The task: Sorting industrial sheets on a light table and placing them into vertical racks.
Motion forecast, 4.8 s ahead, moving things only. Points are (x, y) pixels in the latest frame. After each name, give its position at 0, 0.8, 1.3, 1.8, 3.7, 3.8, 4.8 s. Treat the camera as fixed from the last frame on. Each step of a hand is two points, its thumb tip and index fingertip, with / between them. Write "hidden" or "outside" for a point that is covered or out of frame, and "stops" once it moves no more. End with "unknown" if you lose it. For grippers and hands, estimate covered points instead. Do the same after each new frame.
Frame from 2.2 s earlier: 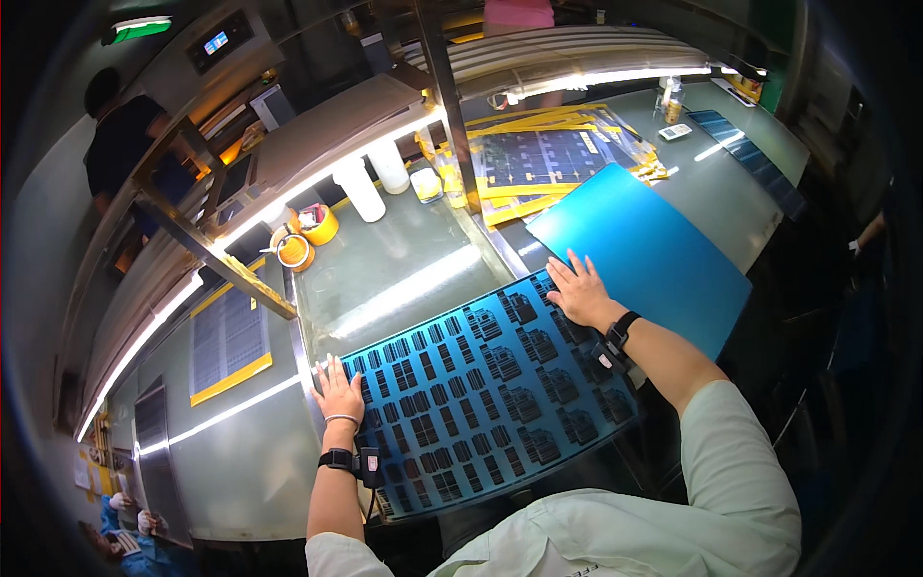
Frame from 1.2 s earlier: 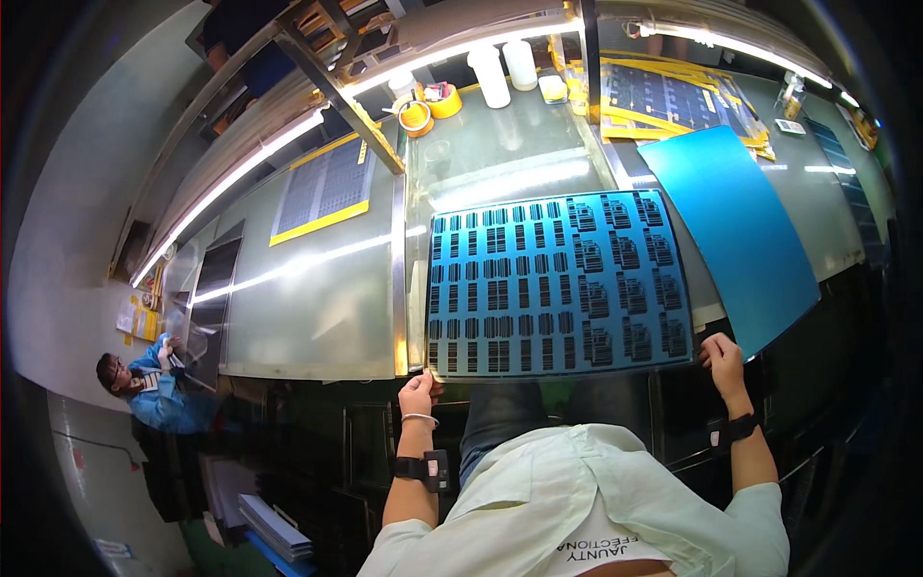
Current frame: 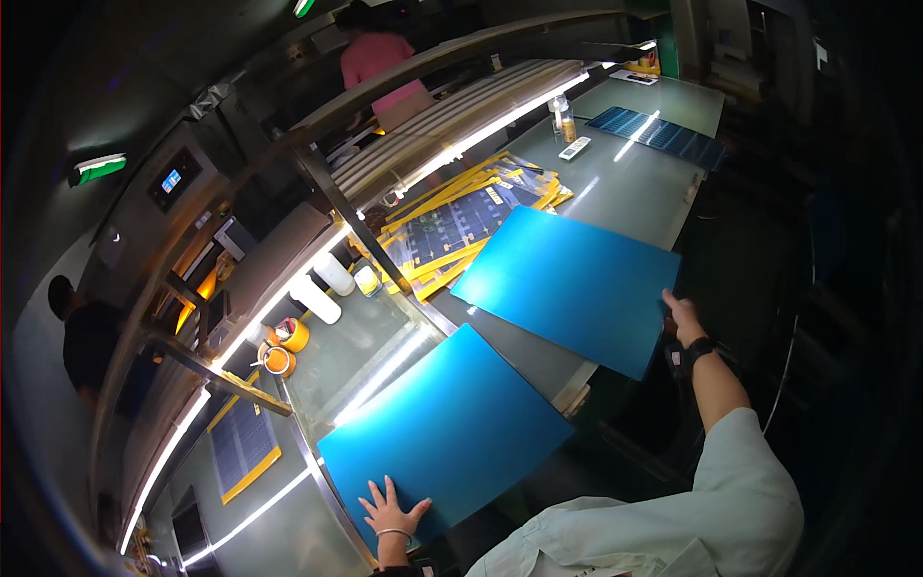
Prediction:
blue panel: (440, 430) (425, 444) stops
blue panel: (574, 286) (572, 318) (578, 332) (604, 328) (542, 313) stops
clear film with black circuit pattern: hidden (572, 316) (583, 288) (586, 232) (445, 451) (444, 449) (451, 448)
left hand: (434, 504)/(386, 480) (497, 356)/(551, 337) (527, 353)/(565, 349) (540, 352)/(571, 352) (337, 462)/(324, 463) (338, 461)/(321, 461) (342, 456)/(324, 448)
right hand: (664, 290)/(670, 294) (624, 404)/(621, 378) (640, 342)/(639, 344) (747, 258)/(738, 252) (580, 426)/(589, 419) (581, 426)/(590, 420) (480, 349)/(472, 325)

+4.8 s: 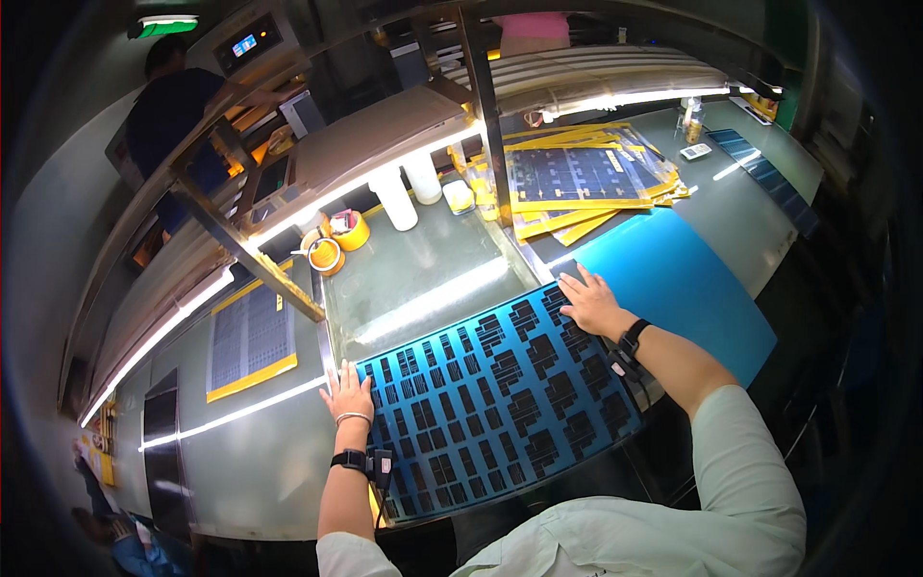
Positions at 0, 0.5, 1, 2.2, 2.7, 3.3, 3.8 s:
blue panel: (490, 404) (490, 404) (490, 404) outside hidden hidden hidden
blue panel: (678, 286) (678, 286) (678, 286) (678, 286) (678, 286) (655, 326) (695, 346)
clear film with black circuit pattern: (490, 404) (494, 400) (494, 396) (595, 2) hidden hidden hidden
left hand: (368, 381)/(349, 365) (372, 381)/(348, 365) (406, 482)/(369, 462) (470, 357)/(479, 336) (477, 480)/(469, 434) (472, 479)/(466, 435) (457, 471)/(458, 431)
right hand: (564, 310)/(563, 282) (578, 329)/(578, 296) (649, 419)/(648, 416) (756, 176)/(737, 148) (620, 45)/(606, 48) (730, 368)/(732, 371) (733, 442)/(730, 430)

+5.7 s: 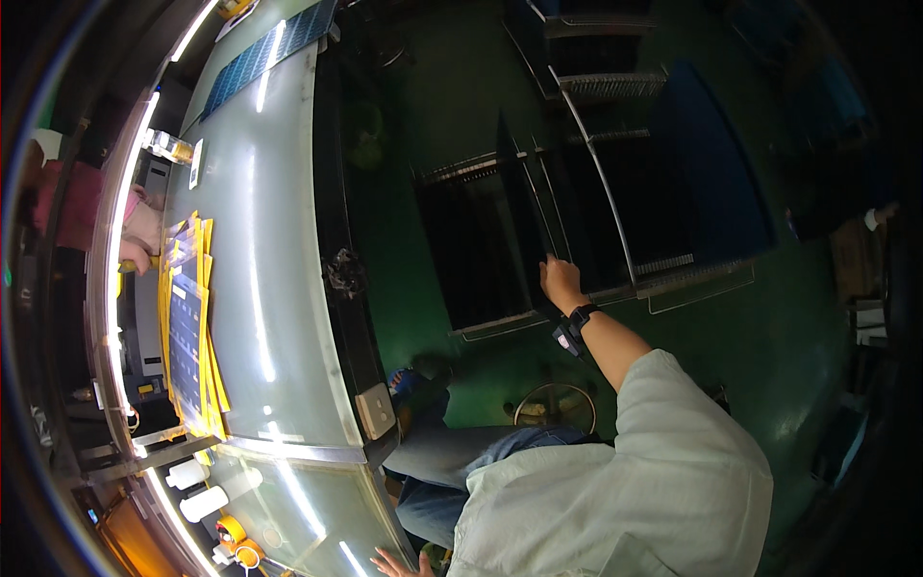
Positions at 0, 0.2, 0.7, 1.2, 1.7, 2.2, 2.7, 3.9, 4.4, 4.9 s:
right hand: (542, 263)/(547, 261) (539, 260)/(545, 258) (532, 251)/(537, 249) (544, 332)/(545, 330) (528, 376)/(525, 372) (446, 497)/(447, 494) (504, 458)/(501, 447) (561, 417)/(570, 408) (436, 544)/(437, 542) (308, 436)/(318, 426)

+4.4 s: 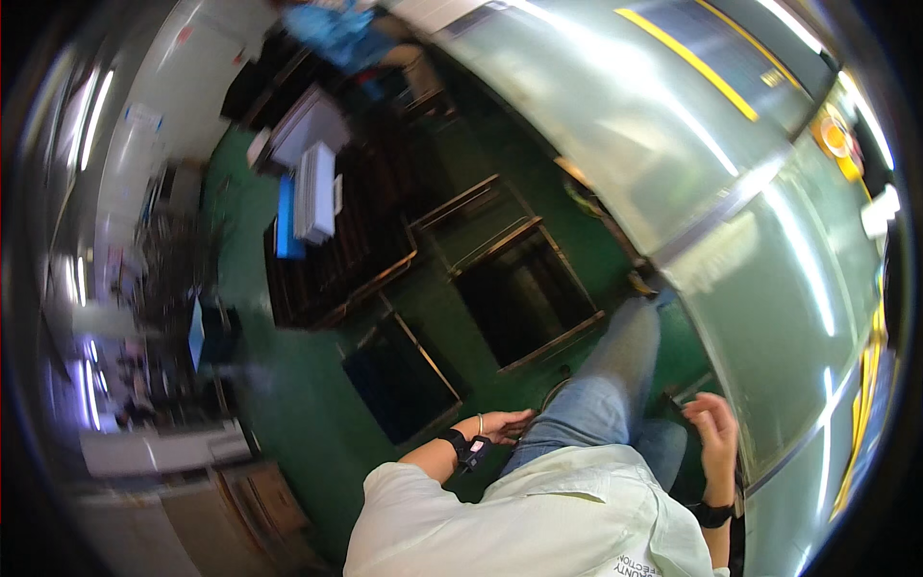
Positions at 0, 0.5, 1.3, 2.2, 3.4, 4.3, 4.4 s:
metal rack holding dark blue panels: (401, 375) (401, 375) (401, 375) (401, 375) (398, 383) (446, 362) (433, 373)
left hand: (527, 409)/(533, 418) (437, 416)/(440, 424) (535, 463)/(540, 483) (506, 425)/(513, 439) (446, 358)/(448, 368) (496, 342)/(511, 354) (518, 354)/(515, 366)
right hand: (700, 413)/(697, 398) (800, 398)/(792, 393) (798, 419)/(794, 413) (795, 409)/(785, 404) (824, 445)/(817, 440) (822, 422)/(814, 424) (818, 412)/(813, 414)

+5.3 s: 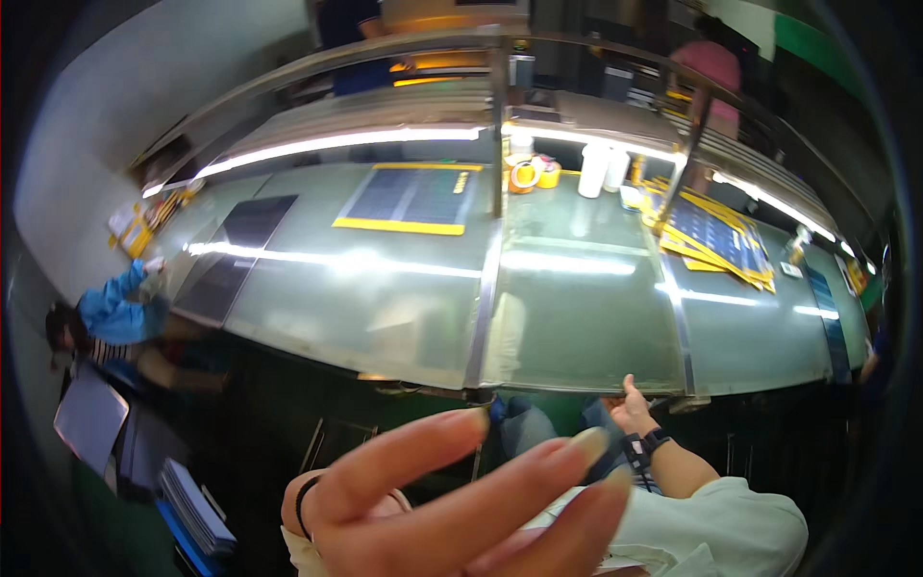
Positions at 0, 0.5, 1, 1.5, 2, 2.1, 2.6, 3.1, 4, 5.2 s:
left hand: outside/(672, 576) (773, 463)/(831, 436) unknown
right hand: (632, 374)/(618, 378) (622, 396)/(607, 405) (724, 387)/(716, 386) (742, 411)/(736, 410) (725, 414)/(720, 413) (720, 411)/(715, 411) (711, 414)/(706, 413) (629, 473)/(632, 442) unknown

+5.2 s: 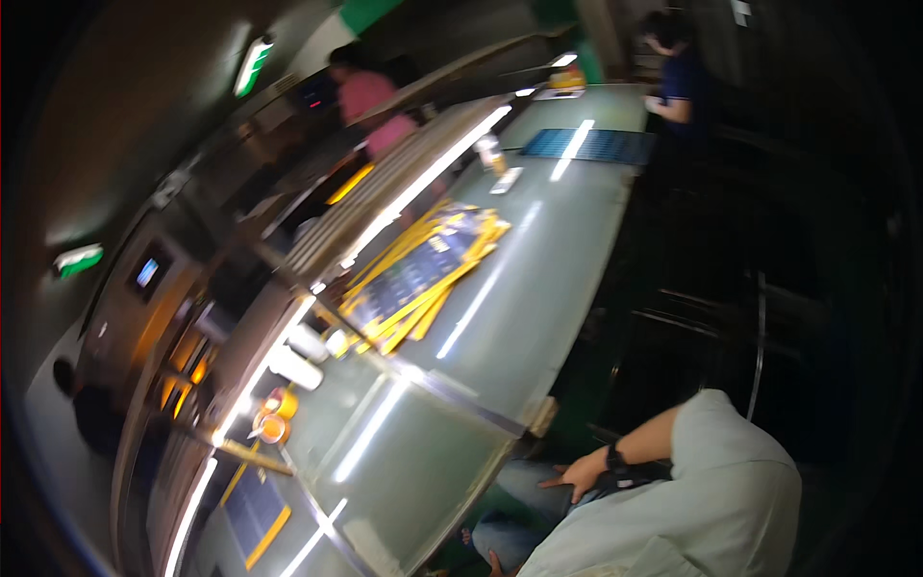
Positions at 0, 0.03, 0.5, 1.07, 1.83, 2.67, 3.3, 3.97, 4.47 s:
left hand: (520, 570)/(501, 560) (520, 568)/(502, 559) outside/(487, 568) outside (520, 576)/outside (537, 559)/(503, 549) outside outside outside

